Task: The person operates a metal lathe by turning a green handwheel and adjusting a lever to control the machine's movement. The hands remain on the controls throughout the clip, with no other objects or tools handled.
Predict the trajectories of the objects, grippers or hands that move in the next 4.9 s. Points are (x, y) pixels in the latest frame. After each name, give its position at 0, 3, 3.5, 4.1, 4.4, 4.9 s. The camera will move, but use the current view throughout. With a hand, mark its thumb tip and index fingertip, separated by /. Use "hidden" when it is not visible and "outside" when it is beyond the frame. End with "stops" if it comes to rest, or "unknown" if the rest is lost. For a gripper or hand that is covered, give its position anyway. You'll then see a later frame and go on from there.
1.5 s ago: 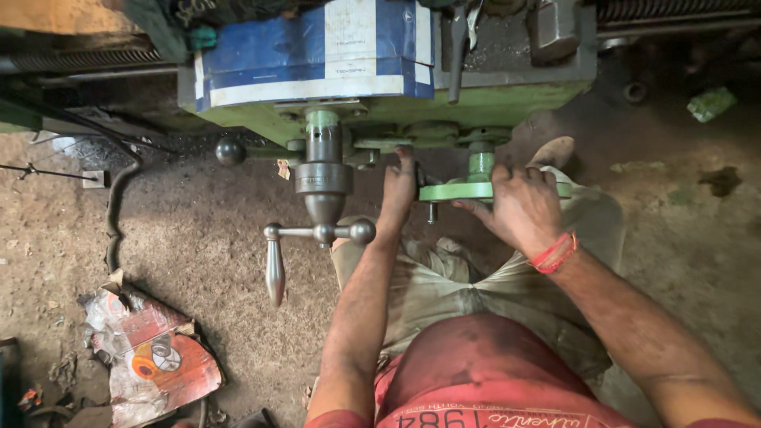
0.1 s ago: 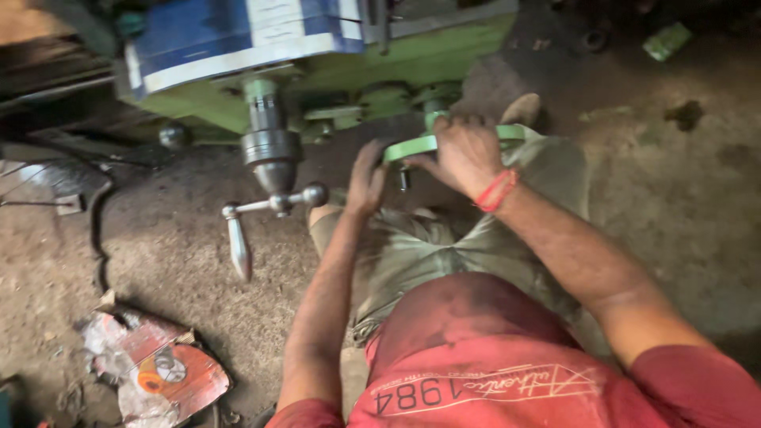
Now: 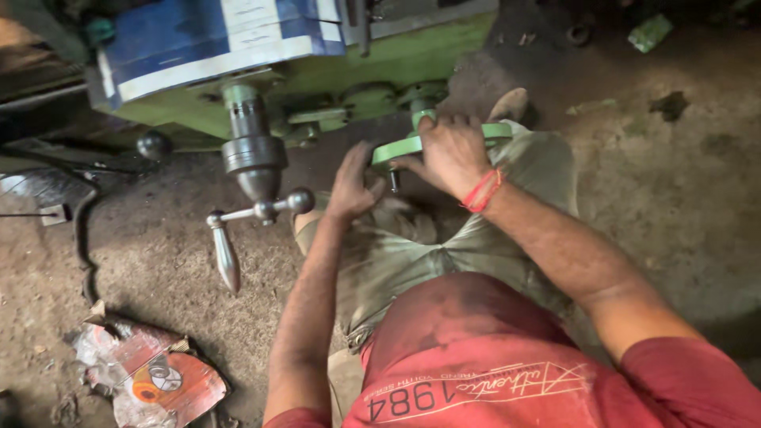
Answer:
green handwheel: (441, 143) (414, 149) (416, 148) (418, 146) (418, 151) (421, 154)
left hand: (379, 173)/(371, 142) (373, 161)/(356, 151) unknown

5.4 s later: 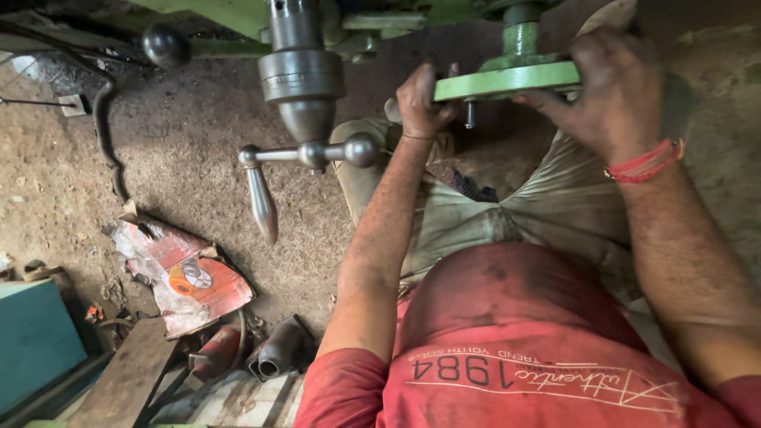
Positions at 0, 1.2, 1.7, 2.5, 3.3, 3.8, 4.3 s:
green handwheel: (509, 82) (494, 82) (483, 79) (479, 76) (462, 86) stops
left hand: (454, 79)/(434, 84) (450, 84)/(435, 83) (442, 69)/(422, 88) (441, 68)/(422, 88) (120, 197)/(90, 181) (87, 180)/(64, 164) (277, 152)/(270, 140)
right hand: (531, 103)/(576, 67) (513, 95)/(562, 49) (500, 92)/(545, 50) (495, 93)/(537, 46) (484, 94)/(525, 49) (483, 96)/(520, 49) (482, 97)/(517, 46)

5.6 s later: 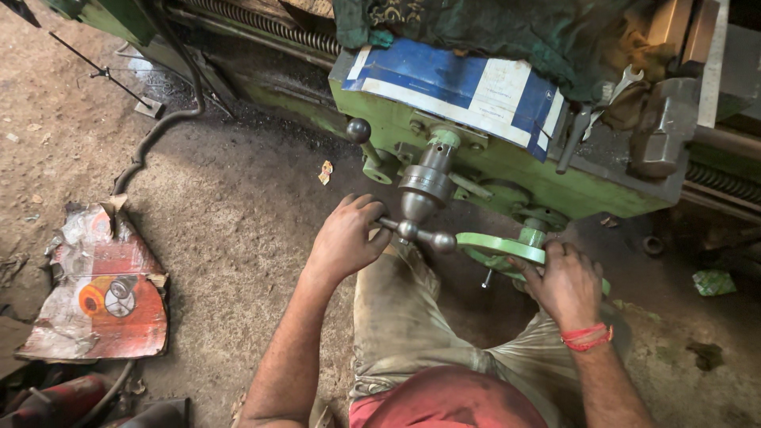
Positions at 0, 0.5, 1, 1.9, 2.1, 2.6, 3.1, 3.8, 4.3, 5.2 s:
left hand: (386, 233)/(381, 221) (385, 232)/(381, 223) (385, 233)/(382, 224) (388, 235)/(380, 221) (387, 235)/(379, 221) (389, 235)/(381, 222) (388, 233)/(384, 220) (387, 234)/(382, 222) (389, 234)/(385, 222) (403, 251)/(395, 225)
right hand: (512, 263)/(550, 249) (510, 263)/(547, 250) (506, 262)/(546, 259) (508, 264)/(545, 254) (507, 264)/(545, 256) (505, 260)/(542, 248) (501, 257)/(541, 248) (498, 257)/(536, 247) (495, 257)/(536, 248) (492, 256)/(532, 249)

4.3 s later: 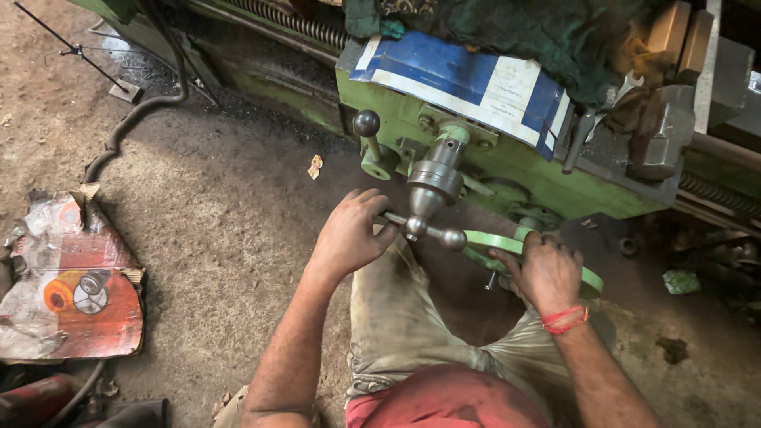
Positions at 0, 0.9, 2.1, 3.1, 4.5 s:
green handwheel: (526, 253) (528, 254) (529, 256) (529, 259) (532, 272)
left hand: (392, 228)/(388, 216) (405, 247)/(398, 220) (405, 248)/(396, 223) (406, 252)/(400, 223) (410, 254)/(405, 228)
right hand: (492, 255)/(531, 248) (489, 254)/(528, 248) (486, 253)/(525, 247) (488, 256)/(523, 250) (497, 269)/(523, 256)

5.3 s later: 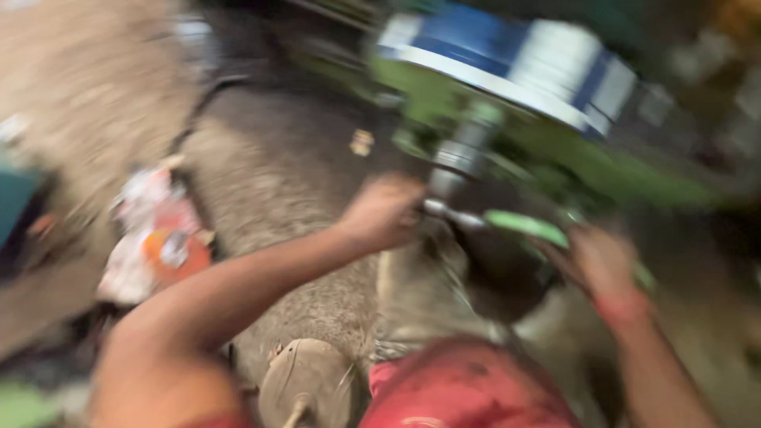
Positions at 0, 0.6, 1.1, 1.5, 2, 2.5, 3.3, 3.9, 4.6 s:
green handwheel: (561, 240) (590, 247) (565, 255) (549, 247) (562, 240) (580, 238) stops
steel ball crank handle: (438, 208) (412, 195) (412, 214) (429, 201) (421, 195) (423, 183) stops
left hand: (414, 223)/(424, 195) (409, 203)/(404, 185) (395, 221)/(403, 204) (411, 216)/(419, 183) (404, 208)/(408, 180) (407, 193)/(405, 173) stops
right hand: (540, 244)/(573, 248) (525, 226)/(557, 228) (493, 232)/(522, 235) (491, 230)/(521, 231) (480, 218)/(499, 220) (488, 203)/(493, 208) (484, 203)/(488, 208) stops

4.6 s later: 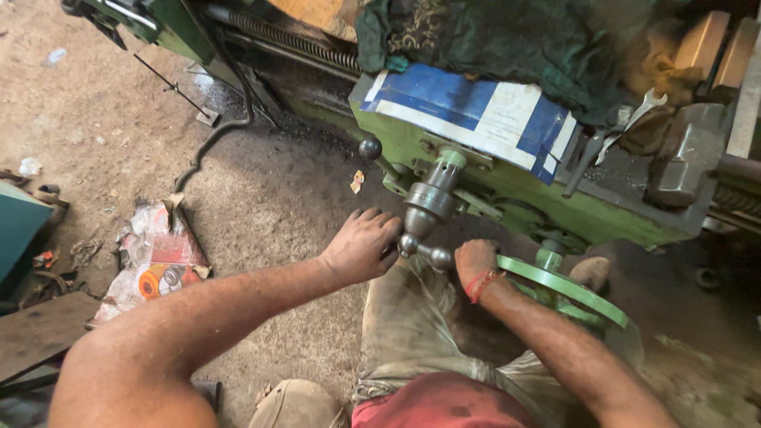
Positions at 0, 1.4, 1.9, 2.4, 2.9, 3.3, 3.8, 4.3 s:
green handwheel: (554, 287) (542, 280) (539, 280) (542, 279) (539, 277) stops
right hand: (465, 257)/(468, 256) (495, 273)/(527, 273) (489, 270)/(518, 271) (488, 270)/(520, 271) (484, 271)/(517, 273) (482, 270)/(515, 273) (481, 270)/(509, 269) (479, 269)/(506, 266)

